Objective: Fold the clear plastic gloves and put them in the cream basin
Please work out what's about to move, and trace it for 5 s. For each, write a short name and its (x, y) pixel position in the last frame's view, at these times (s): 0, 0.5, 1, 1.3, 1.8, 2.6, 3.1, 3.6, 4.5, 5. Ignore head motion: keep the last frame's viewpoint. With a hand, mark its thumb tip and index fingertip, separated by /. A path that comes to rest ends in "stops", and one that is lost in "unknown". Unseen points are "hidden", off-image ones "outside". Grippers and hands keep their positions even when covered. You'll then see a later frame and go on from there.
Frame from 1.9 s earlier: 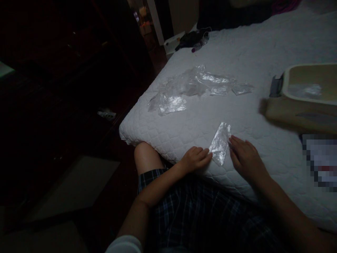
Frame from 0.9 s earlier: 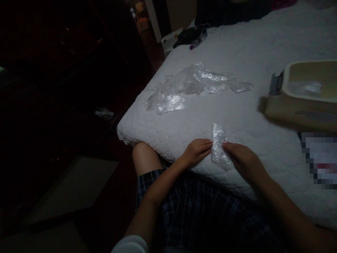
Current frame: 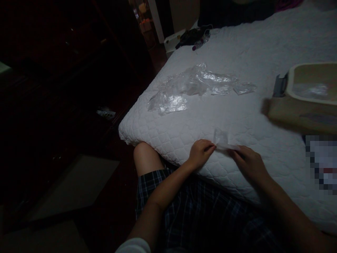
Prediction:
clear plastic glove: (222, 142) (224, 142) (224, 141) (223, 142) (222, 142) (220, 142) (221, 143) (221, 142) (227, 152) (233, 154)
left hand: (215, 147)/(215, 147) (217, 147)/(215, 143) (217, 146)/(216, 142) (217, 146)/(218, 142) (217, 147)/(218, 142) (213, 149)/(216, 139) (214, 151)/(220, 141) (213, 150)/(219, 141) (220, 150)/(220, 149) (228, 156)/(223, 155)
right hand: (230, 151)/(227, 150) (229, 148)/(229, 147) (228, 146)/(235, 145) (228, 145)/(234, 145) (226, 151)/(225, 139) (219, 154)/(222, 136) (219, 154)/(222, 136) (221, 154)/(219, 140) (236, 147)/(230, 144) (238, 145)/(236, 145)

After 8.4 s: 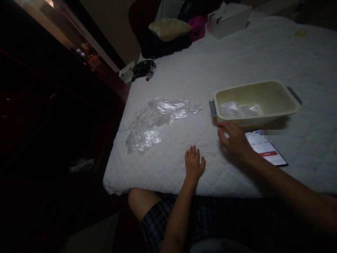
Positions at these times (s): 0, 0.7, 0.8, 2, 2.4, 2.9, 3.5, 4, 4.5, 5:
clear plastic glove: hidden hidden hidden (164, 154) (186, 170) (189, 176) (195, 188) (199, 182) (203, 170) (197, 161)
left hand: (201, 157)/(200, 150) (186, 171)/(183, 162) (186, 171)/(183, 163) (161, 148)/(163, 147) (167, 157)/(171, 160) (175, 163)/(176, 164) (178, 174)/(182, 170) (176, 167)/(178, 168) (186, 175)/(184, 169) (181, 164)/(177, 159)
right hand: (219, 128)/(213, 123) (194, 159)/(191, 149) (194, 159)/(191, 148) (194, 156)/(192, 148) (196, 158)/(193, 148) (194, 155)/(192, 149) (196, 167)/(200, 162) (205, 168)/(206, 157) (204, 144)/(208, 141) (195, 138)/(195, 131)

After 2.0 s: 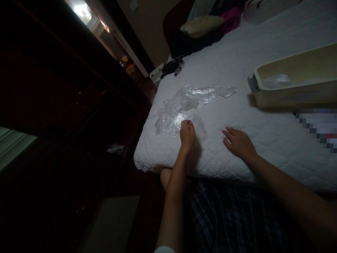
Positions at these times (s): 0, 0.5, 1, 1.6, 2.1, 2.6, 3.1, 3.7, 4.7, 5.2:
clear plastic glove: (193, 131) (215, 149) (219, 154) (229, 157) (236, 149) (238, 144) (228, 142) (227, 139) (230, 135) (233, 136)
left hand: (190, 124)/(192, 123) (197, 130)/(200, 135) (204, 138)/(204, 141) (211, 140)/(212, 142) (208, 134)/(209, 139) (218, 145)/(214, 144) (210, 142)/(205, 139) (216, 142)/(211, 128) stops
right hand: (224, 138)/(222, 132) (227, 141)/(223, 132) (226, 131)/(223, 129) (232, 132)/(235, 134) (246, 126)/(245, 124) (241, 115)/(246, 114) (227, 119)/(227, 113) (221, 130)/(218, 120) (229, 134)/(222, 121) (246, 128)/(243, 117)

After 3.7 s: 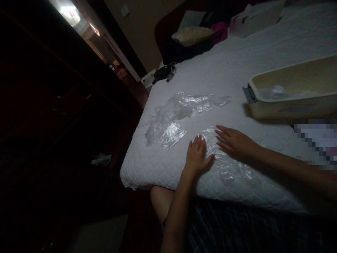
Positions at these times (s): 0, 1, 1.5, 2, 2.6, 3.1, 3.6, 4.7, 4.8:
left hand: (214, 157)/(207, 141) (215, 154)/(206, 139) (215, 155)/(206, 139) (214, 155)/(204, 139) (199, 156)/(201, 147) (200, 163)/(206, 157) (200, 165)/(206, 157) (202, 162)/(202, 154) (202, 161)/(203, 156)
right hand: (218, 143)/(214, 132) (227, 146)/(218, 132) (244, 140)/(239, 128) (244, 139)/(239, 122) (219, 157)/(213, 145) (221, 155)/(214, 144) (231, 140)/(225, 133) (213, 165)/(210, 165) (212, 164)/(210, 164)

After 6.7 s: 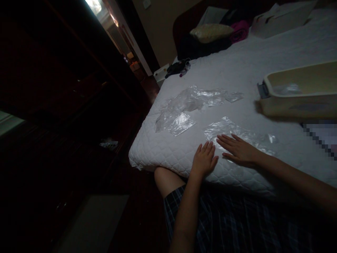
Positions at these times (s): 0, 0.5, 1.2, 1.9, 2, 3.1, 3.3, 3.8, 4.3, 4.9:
left hand: (217, 158)/(217, 147) (216, 156)/(218, 146) (224, 155)/(223, 142) (225, 157)/(224, 145) (222, 154)/(220, 142) (222, 155)/(222, 145) (223, 155)/(224, 145) (226, 156)/(228, 148) (225, 156)/(229, 148) (227, 158)/(237, 152)
right hand: (222, 155)/(215, 141) (226, 148)/(223, 135) (230, 146)/(225, 136) (232, 147)/(226, 139) (233, 147)/(227, 138) (241, 144)/(235, 140) (241, 161)/(237, 157) (239, 165)/(237, 166) (242, 146)/(238, 142) (242, 141)/(241, 133)

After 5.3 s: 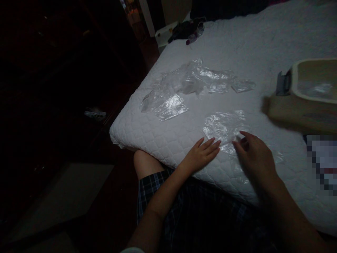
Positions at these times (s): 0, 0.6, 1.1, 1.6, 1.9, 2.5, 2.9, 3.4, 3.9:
clear plastic glove: (232, 138) (233, 138) (233, 139) (236, 140) stops
right hand: (234, 142)/(238, 132) (226, 150)/(221, 143) (230, 149)/(227, 143) (234, 153)/(229, 147) (233, 153)/(228, 146) (240, 162)/(230, 160) (237, 163)/(229, 161) (238, 161)/(230, 156) (232, 155)/(232, 158)

